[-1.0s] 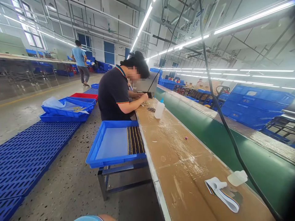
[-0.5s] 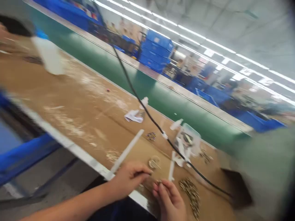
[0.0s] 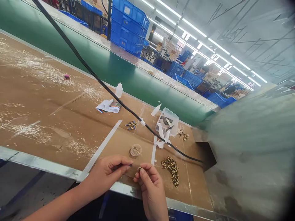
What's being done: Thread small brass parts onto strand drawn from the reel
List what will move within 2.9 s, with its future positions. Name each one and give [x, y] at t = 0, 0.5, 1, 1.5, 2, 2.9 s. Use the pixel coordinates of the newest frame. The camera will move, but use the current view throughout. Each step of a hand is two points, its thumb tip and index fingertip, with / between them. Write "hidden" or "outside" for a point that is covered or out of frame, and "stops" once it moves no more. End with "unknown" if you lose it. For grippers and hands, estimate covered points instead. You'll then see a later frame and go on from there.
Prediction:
small dark metal part: [131, 165] [131, 167] [132, 168] [133, 170] [133, 174] [134, 173]
small brass cap: [139, 169] [137, 168] [135, 169] [134, 170] [135, 174] [136, 173]
left hand: [128, 167]/[133, 166] [128, 167]/[134, 167] [129, 169]/[132, 169] [127, 170]/[134, 172] [124, 175]/[135, 173] [129, 173]/[135, 174]
right hand: [142, 170]/[141, 167] [138, 170]/[138, 169] [136, 171]/[135, 171] [137, 172]/[135, 174] [137, 177]/[135, 181] [138, 175]/[136, 179]

